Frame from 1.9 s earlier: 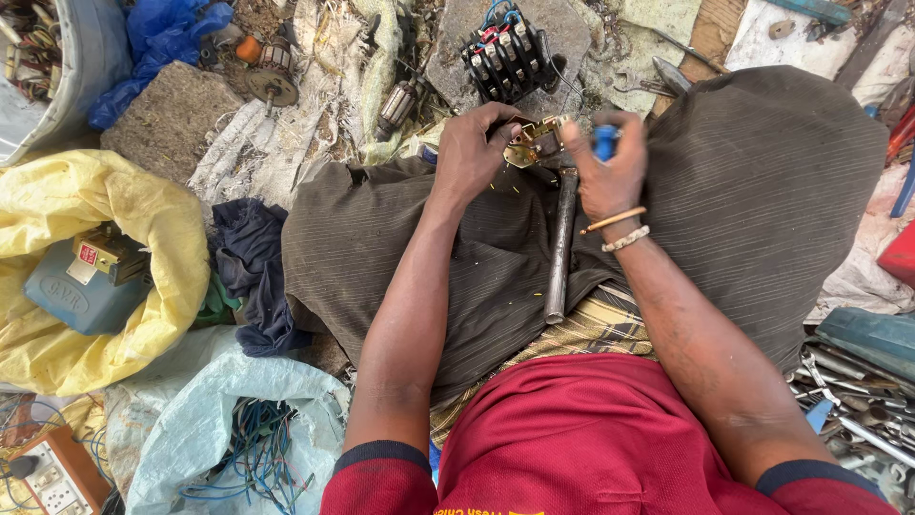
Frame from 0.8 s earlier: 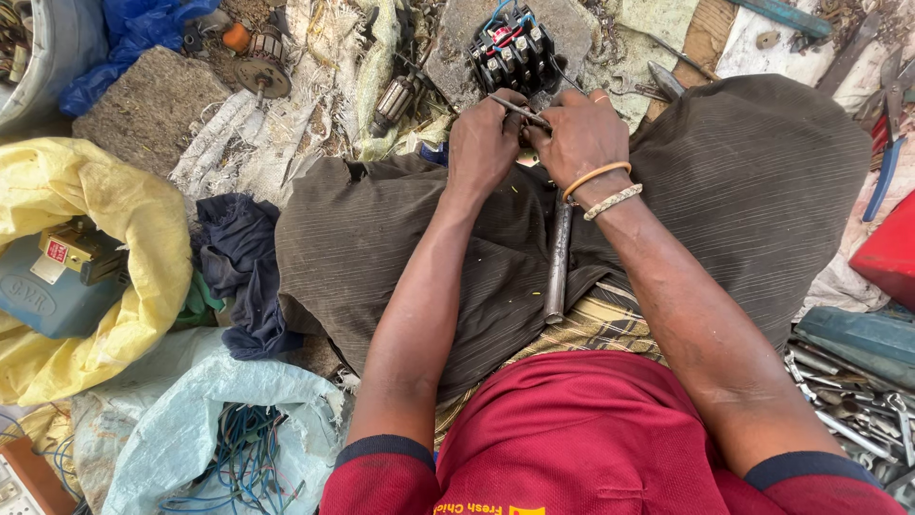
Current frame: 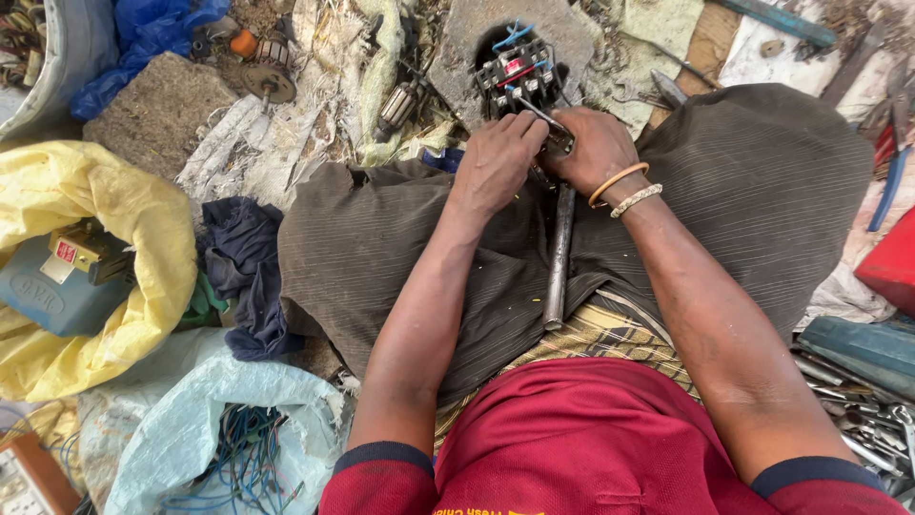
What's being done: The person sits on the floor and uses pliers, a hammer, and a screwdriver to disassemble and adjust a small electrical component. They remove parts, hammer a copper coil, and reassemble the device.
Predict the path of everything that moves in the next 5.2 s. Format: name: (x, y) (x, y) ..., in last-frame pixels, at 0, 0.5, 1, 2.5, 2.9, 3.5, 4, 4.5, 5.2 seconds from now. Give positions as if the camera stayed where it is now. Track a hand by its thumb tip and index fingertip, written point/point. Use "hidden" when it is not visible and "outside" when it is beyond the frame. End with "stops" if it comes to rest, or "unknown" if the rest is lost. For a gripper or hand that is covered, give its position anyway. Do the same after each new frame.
brass plate with iron core: (548, 154) (526, 115) (523, 134) (517, 133) (537, 129) (530, 127) (542, 122) stops
blue-handled screwdriver: (552, 123) (545, 67) (543, 95) (515, 103) (569, 114) (553, 132) (570, 94) (416, 142) (672, 263)
left hand: (527, 144)/(535, 133) (512, 94)/(518, 78) (514, 96)/(515, 84) (512, 127)/(507, 124) (518, 119)/(511, 113) (507, 134)/(504, 122) (181, 216)/(153, 207) (330, 291)/(307, 283) (553, 386)/(558, 345)
right hand: (545, 158)/(550, 122) (522, 108)/(535, 72) (525, 114)/(530, 88) (526, 109)/(534, 103) (549, 137)/(558, 126) (533, 138)/(551, 114) (551, 117)/(572, 93) (392, 95)/(392, 46) (906, 274)/(911, 268)

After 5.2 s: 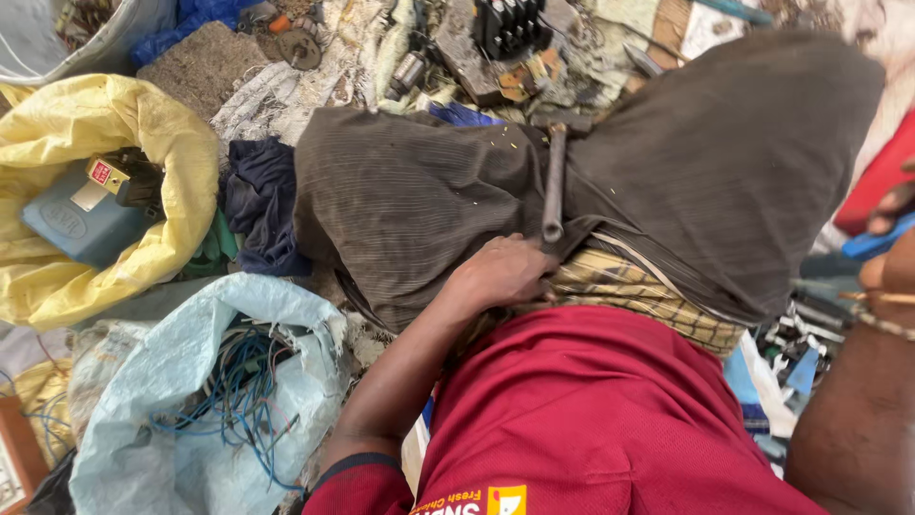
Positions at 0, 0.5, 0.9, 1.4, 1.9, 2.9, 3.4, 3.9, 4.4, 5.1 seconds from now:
brass plate with iron core: (526, 76) (526, 76) (526, 76) (526, 76) (526, 76) (533, 75) (522, 57) (525, 61) (525, 62) (530, 72)
blue-handled screwdriver: (647, 91) (845, 151) outside (826, 53) hidden hidden hidden hidden hidden hidden
blue-handled metal snips: (842, 86) (842, 86) (842, 86) (842, 86) (842, 86) (730, 28) (584, 139) (579, 134) (576, 131) (590, 116)
left hand: (555, 300)/(558, 265) (535, 120)/(525, 116) (548, 109)/(536, 54) (635, 103)/(622, 134) (488, 80)/(481, 82) (548, 88)/(520, 76) (538, 63)/(518, 63) (540, 69)/(521, 70) (539, 71)/(520, 73) (542, 93)/(519, 63)
right hand: (870, 179)/(874, 175) (851, 112)/(893, 49) outside (816, 40)/(839, 18) (797, 115)/(856, 106) (712, 96)/(684, 39) (585, 178)/(578, 157) (583, 173)/(576, 159) (578, 168)/(572, 154) (587, 152)/(569, 129)

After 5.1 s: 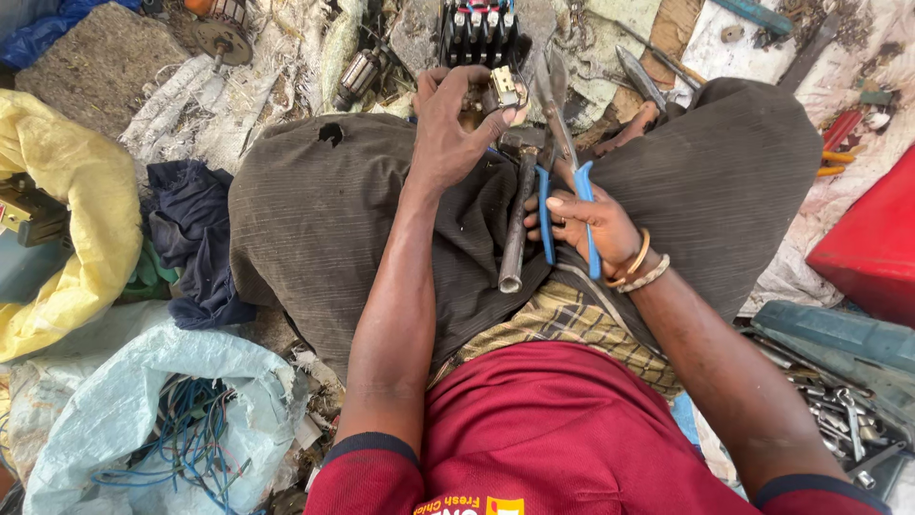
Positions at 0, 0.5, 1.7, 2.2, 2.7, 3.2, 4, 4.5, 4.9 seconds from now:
brass plate with iron core: (500, 92) (494, 95) (496, 100) (490, 115) (455, 94) (475, 144) (410, 108) (374, 105) (369, 100)
blue-handled metal snips: (563, 157) (560, 155) (570, 149) (558, 156) (568, 157) (563, 154) (577, 144) (477, 161) (470, 160)
left hand: (512, 123)/(489, 82) (505, 127)/(442, 91) (456, 98)/(457, 83) (502, 131)/(479, 70) (479, 111)/(448, 56) (468, 116)/(450, 105) (421, 130)/(398, 96) (371, 95)/(366, 80) (364, 89)/(362, 77)
right hand: (556, 202)/(541, 161) (560, 191)/(536, 165) (568, 184)/(544, 160) (568, 179)/(538, 177) (564, 194)/(556, 161) (570, 202)/(577, 138) (586, 193)/(580, 179) (500, 204)/(483, 167) (492, 204)/(482, 159)

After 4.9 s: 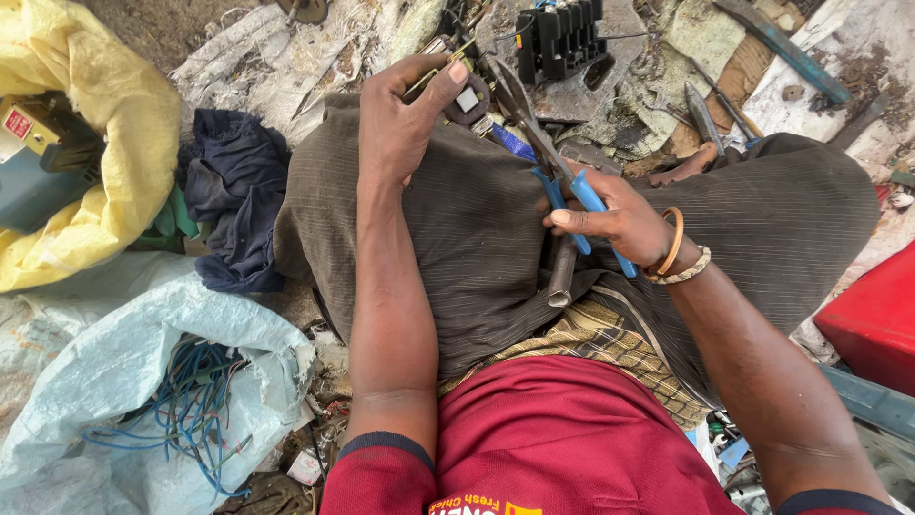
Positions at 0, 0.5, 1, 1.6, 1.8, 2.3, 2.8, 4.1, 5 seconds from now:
black contactor block: (559, 39) (559, 39) (559, 39) (559, 39) (559, 39) (559, 39) (558, 71) (552, 45) (557, 42)
brass plate with iron core: (457, 89) (459, 87) (460, 85) (424, 44) outside outside stops
blue-handled metal snips: (558, 169) (566, 173) (552, 172) (682, 126) (782, 53) (811, 58) (811, 58) (811, 58) (801, 73)
short blue wire: hidden hidden hidden hidden hidden hidden (543, 36) hidden (503, 68)
left hand: (463, 77)/(450, 63) (468, 91)/(447, 58) (469, 83)/(444, 55) (425, 30)/(392, 19) outside (519, 52)/(519, 47) (516, 78)/(513, 74) (524, 66)/(507, 76) (522, 72)/(505, 78)
right hand: (559, 216)/(546, 169) (570, 221)/(556, 200) (550, 219)/(538, 180) (640, 173)/(679, 115) (745, 113)/(825, 44) (613, 99)/(673, 34) (533, 131)/(591, 25) (687, 68)/(724, 25) (762, 137)/(773, 54)

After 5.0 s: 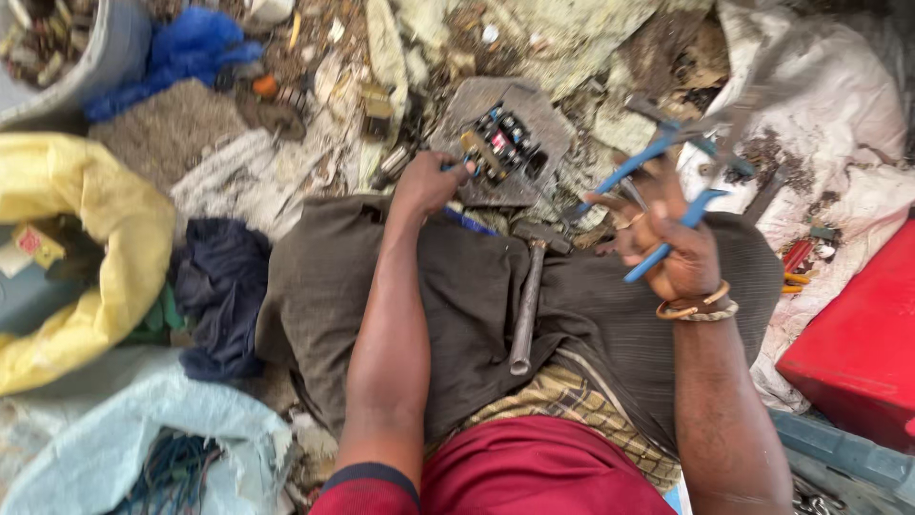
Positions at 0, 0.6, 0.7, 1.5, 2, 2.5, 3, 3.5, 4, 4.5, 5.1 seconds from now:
blue-handled metal snips: (683, 164) (560, 240) (534, 244) (529, 210) (529, 215) (515, 192) (501, 214) (611, 186) (655, 181) (621, 185) (619, 183)
short blue wire: (457, 166) (450, 160) (454, 164) (461, 163) (455, 150) (456, 155) (420, 146) hidden hidden hidden hidden
left hand: (473, 168)/(461, 173) (472, 165)/(460, 162) (474, 171)/(464, 161) (473, 169)/(467, 162) (464, 154)/(450, 155) (467, 153)/(460, 159) (423, 140)/(414, 145) (81, 477)/(69, 512) (273, 276)/(255, 253) (507, 161)/(519, 144) (494, 137)/(486, 128)
right hand: (659, 217)/(661, 150) (563, 304)/(533, 237) (540, 293)/(532, 251) (529, 245)/(527, 220) (528, 250)/(531, 229) (513, 215)/(506, 210) (507, 251)/(515, 243) (617, 237)/(593, 199) (653, 218)/(625, 181) (612, 213)/(603, 193) (610, 218)/(641, 174)

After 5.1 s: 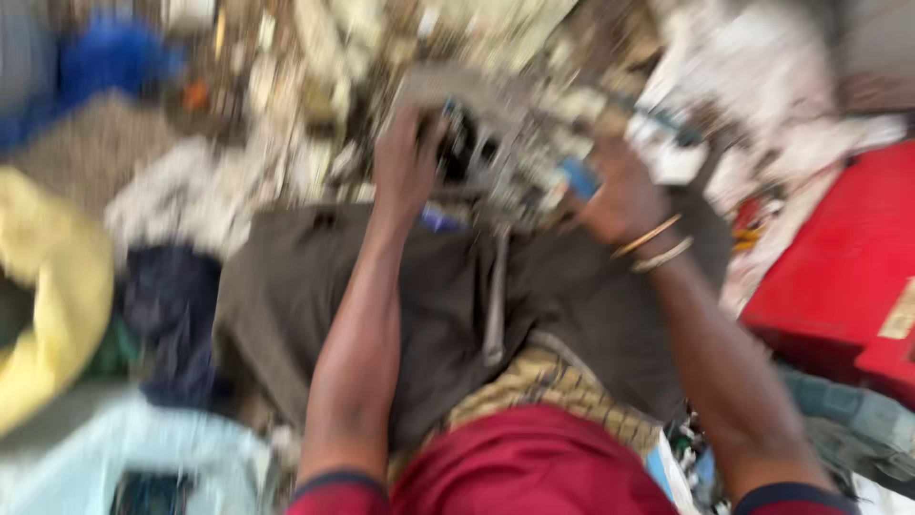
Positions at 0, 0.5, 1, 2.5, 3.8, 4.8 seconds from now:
black contactor block: (455, 140) (446, 143) (447, 141) (458, 123) (423, 82) (423, 95)
blue-handled metal snips: (572, 160) (519, 181) (493, 197) (559, 149) (493, 111) (601, 81)
short dark wire: hidden (423, 132) (407, 125) (418, 127) (339, 88) hidden
left hand: (442, 126)/(433, 117) (440, 117)/(433, 116) (423, 109)/(413, 101) (469, 88)/(468, 74) (399, 60)/(407, 53) (68, 429)/(62, 411)
right hand: (567, 196)/(592, 149) (550, 221)/(535, 144) (534, 229)/(507, 169) (554, 200)/(582, 121) (529, 151)/(508, 76) (568, 130)/(611, 66)

